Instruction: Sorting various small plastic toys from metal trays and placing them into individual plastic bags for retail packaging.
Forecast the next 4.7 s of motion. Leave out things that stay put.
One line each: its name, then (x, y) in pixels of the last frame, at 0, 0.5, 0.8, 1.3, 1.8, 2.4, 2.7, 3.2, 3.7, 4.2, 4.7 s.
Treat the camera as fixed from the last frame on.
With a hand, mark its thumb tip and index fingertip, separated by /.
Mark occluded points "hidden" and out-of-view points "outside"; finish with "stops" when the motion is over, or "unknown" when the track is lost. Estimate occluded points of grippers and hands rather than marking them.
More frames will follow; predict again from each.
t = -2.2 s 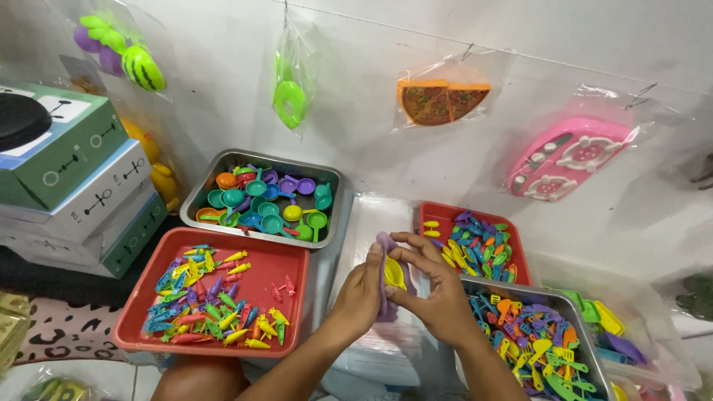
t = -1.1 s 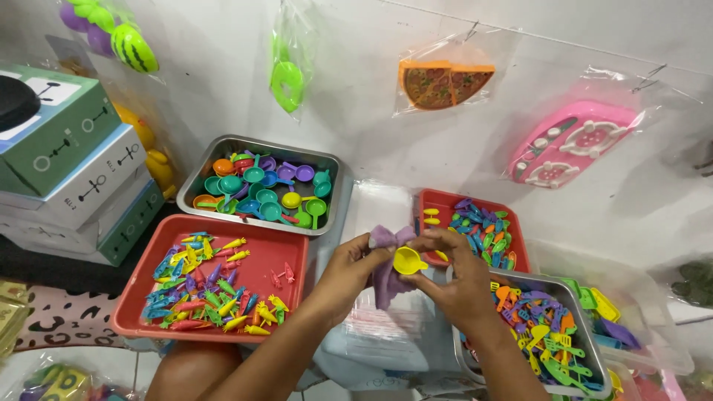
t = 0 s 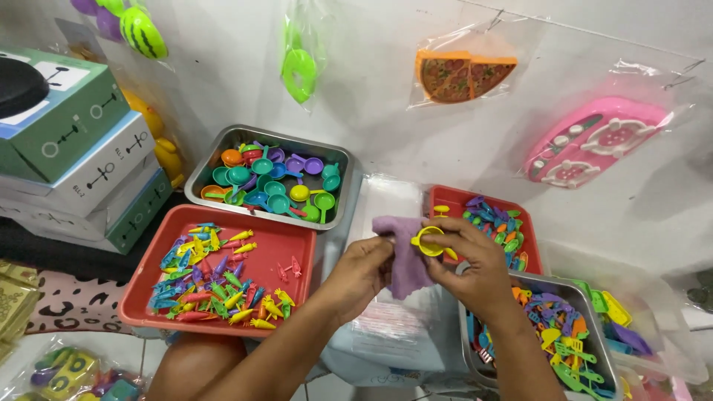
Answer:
purple cleaning cloth: (405, 256) (388, 246) (374, 232) (330, 211) (357, 225) (388, 243) (388, 244) (384, 241) (402, 267) (402, 260) (398, 266)
yellow toy pot: (430, 241) (401, 257) (419, 237) (396, 262) (401, 259) hidden hidden hidden hidden hidden hidden
orange toy cutlery set: hidden hidden hidden hidden hidden hidden hidden (523, 275) (433, 280) (412, 294) (419, 281)
left hand: (397, 248)/(407, 245) (381, 238)/(403, 259) (351, 216)/(371, 222) (340, 195)/(332, 196) (364, 219)/(355, 228) (384, 228)/(376, 253) (387, 231)/(379, 253) (381, 226)/(377, 253) (392, 270)/(407, 276) (407, 258)/(399, 277) (407, 264)/(402, 266)
right hand: (424, 256)/(422, 237) (395, 272)/(397, 243) (407, 260)/(413, 227) (397, 279)/(396, 251) (431, 253)/(439, 257) (504, 314)/(518, 303) (514, 310)/(516, 304) (551, 270)/(553, 254) (439, 251)/(445, 235) (423, 261)/(424, 250) (430, 251)/(418, 244)

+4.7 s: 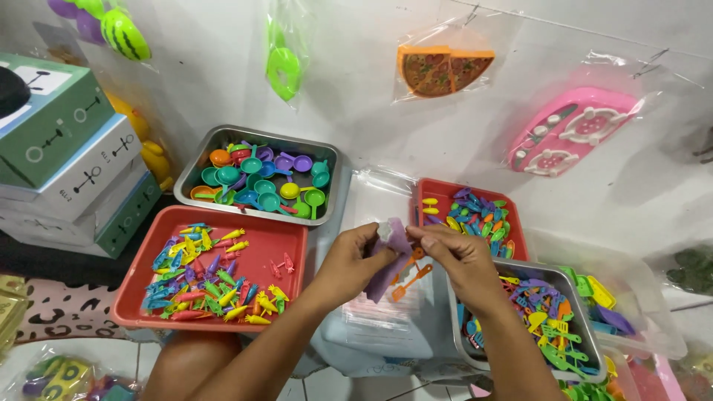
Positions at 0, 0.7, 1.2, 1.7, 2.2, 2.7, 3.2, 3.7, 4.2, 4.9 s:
purple cleaning cloth: (389, 256) (391, 261) (394, 260) (382, 232) (386, 241) (392, 252) (384, 243) (377, 236) (370, 230) (377, 244)
orange toy cutlery set: (410, 271) (419, 260) (424, 269) (410, 253) (410, 234) (415, 243) (410, 241) (412, 218) (397, 226) (415, 261)
left hand: (398, 254)/(393, 257) (404, 261)/(399, 245) (403, 267)/(399, 246) (384, 230)/(387, 242) (395, 238)/(394, 232) (395, 256)/(391, 251) (393, 237)/(390, 238) (388, 226)/(385, 224) (376, 225)/(377, 221) (370, 216)/(388, 243)
right hand: (421, 241)/(408, 234) (416, 244)/(419, 226) (419, 243)/(419, 231) (425, 244)/(427, 233) (417, 238)/(423, 229) (420, 241)/(425, 230) (419, 243)/(423, 230) (431, 226)/(434, 210) (405, 241)/(422, 221) (415, 245)/(421, 232)

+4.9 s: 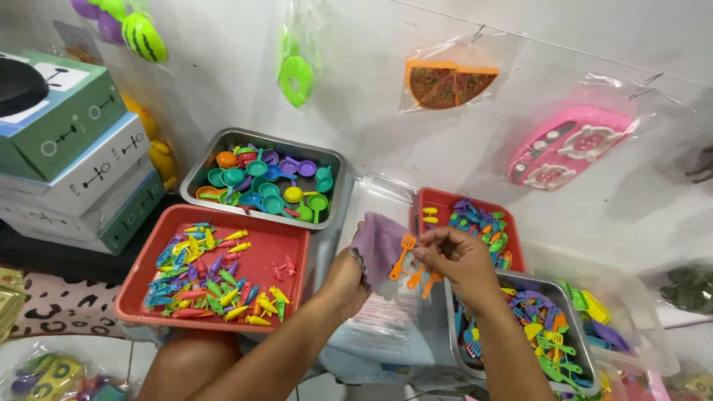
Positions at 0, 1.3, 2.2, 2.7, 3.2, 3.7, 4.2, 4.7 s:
purple cleaning cloth: (379, 250) (385, 234) (347, 234) (338, 218) (335, 215) (336, 218) (375, 232) (388, 254)
orange toy cutlery set: (416, 267) (417, 253) (371, 282) stops
yellow toy corn pair: hidden hidden hidden (457, 237) (458, 243) (459, 247) (430, 223) (401, 234)
left hand: (373, 222)/(390, 249) (400, 250)/(388, 254) (333, 214)/(338, 220) (311, 202)/(323, 202) (307, 197)/(321, 196) (312, 197)/(326, 196) (356, 212)/(373, 216) (393, 254)/(392, 239)
right hand: (417, 252)/(422, 239) (418, 245)/(424, 232) (476, 229)/(480, 223) (472, 253)/(472, 242) (447, 233)/(450, 227) (455, 242)/(455, 235) (443, 225)/(436, 212) (407, 245)/(407, 224)

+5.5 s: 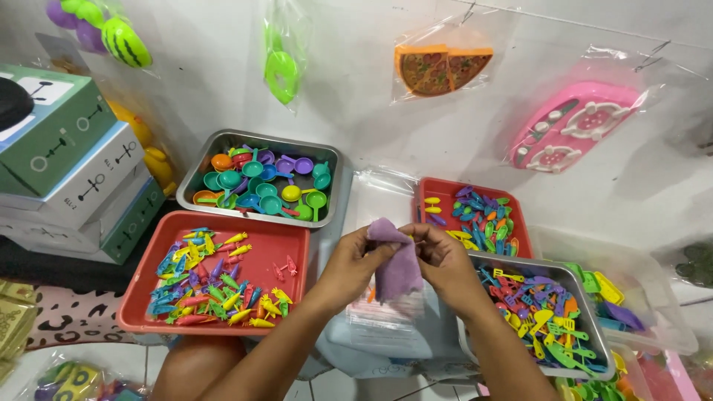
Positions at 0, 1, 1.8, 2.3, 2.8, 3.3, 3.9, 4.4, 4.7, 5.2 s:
purple cleaning cloth: (393, 258) (390, 247) (390, 247) (363, 224) (353, 223) (414, 232) (442, 219) (457, 217) (397, 213) (388, 246)
yellow toy corn pair: (411, 237) (407, 222) (404, 225) (422, 214) (393, 275) stops
left hand: (398, 250)/(401, 246) (394, 238)/(394, 234) (388, 227)/(387, 256) (340, 205)/(362, 216) (348, 219)/(351, 225) (390, 236)/(391, 220) (223, 161)/(222, 161) (266, 160)/(264, 157) (372, 250)/(377, 240) (369, 253)/(371, 260)
right hand: (401, 261)/(400, 235) (413, 241)/(414, 231) (402, 244)/(401, 237) (422, 231)/(427, 222) (416, 260)/(422, 241) (433, 245)/(428, 230) (460, 221)/(457, 216) (472, 214)/(467, 210) (408, 242)/(400, 230) (411, 251)/(389, 243)

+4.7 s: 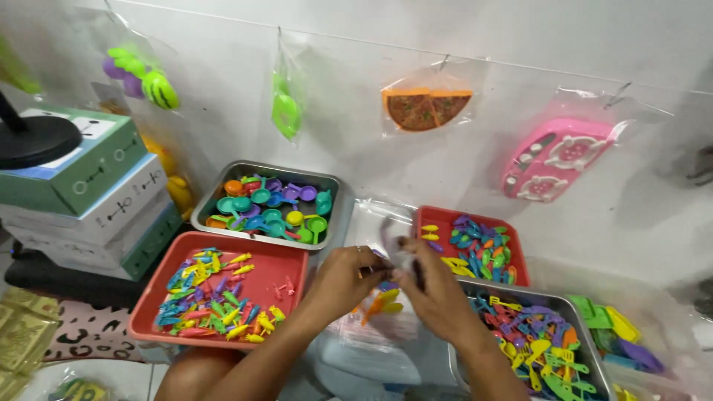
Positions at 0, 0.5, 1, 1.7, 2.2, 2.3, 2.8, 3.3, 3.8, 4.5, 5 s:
purple cleaning cloth: (397, 243) (390, 275) (394, 280) (413, 265) (404, 254) (403, 258) (397, 265) (467, 232) (476, 239) (459, 243) (460, 245)
teal toy cup: hidden hidden hidden (401, 267) (391, 268) (389, 269) (380, 270) (371, 249) (367, 242) stops
left hand: (374, 277)/(379, 268) (372, 280)/(373, 287) (369, 281)/(374, 287) (399, 284)/(400, 276) (392, 281)/(396, 274) (386, 277)/(385, 265) (379, 262)/(378, 256) (359, 233)/(364, 235) (358, 230)/(361, 226) (237, 270)/(229, 257) (236, 245)/(230, 239)
right hand: (406, 270)/(400, 260) (412, 280)/(391, 271) (402, 289)/(387, 276) (422, 262)/(415, 274) (411, 257)/(406, 269) (405, 258)/(400, 274) (396, 274)/(404, 291) (513, 230)/(465, 225) (492, 250)/(491, 228) (474, 244)/(471, 240) (468, 250)/(475, 250)

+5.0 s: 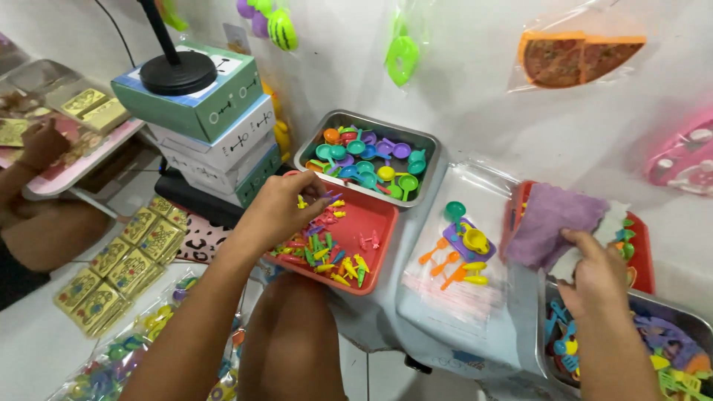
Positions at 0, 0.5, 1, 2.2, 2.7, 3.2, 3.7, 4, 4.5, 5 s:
purple cleaning cloth: (563, 227) (504, 234) (495, 259) (480, 254) (484, 253) (494, 266) (576, 221) (561, 233) (502, 264) (478, 253)
small purple toy seafood: (331, 199) (489, 226) hidden (484, 225) (484, 234) (470, 230) (456, 226) (462, 227) (471, 229) hidden
left hand: (327, 206)/(322, 199) (484, 232)/(480, 219) (482, 249)/(480, 235) (473, 240)/(478, 230) (485, 247)/(485, 239) (485, 250)/(483, 237) (458, 232)/(460, 221) (465, 237)/(464, 230) (491, 264)/(487, 258) (476, 243)/(472, 235)
right hand: (573, 234)/(581, 234) (570, 224)/(533, 219) (494, 249)/(497, 242) (494, 244)/(493, 231) (488, 243)/(486, 236) (489, 256)/(498, 267) (621, 221)/(597, 222) (592, 221)/(578, 221) (501, 260)/(514, 249) (508, 246)/(509, 221)

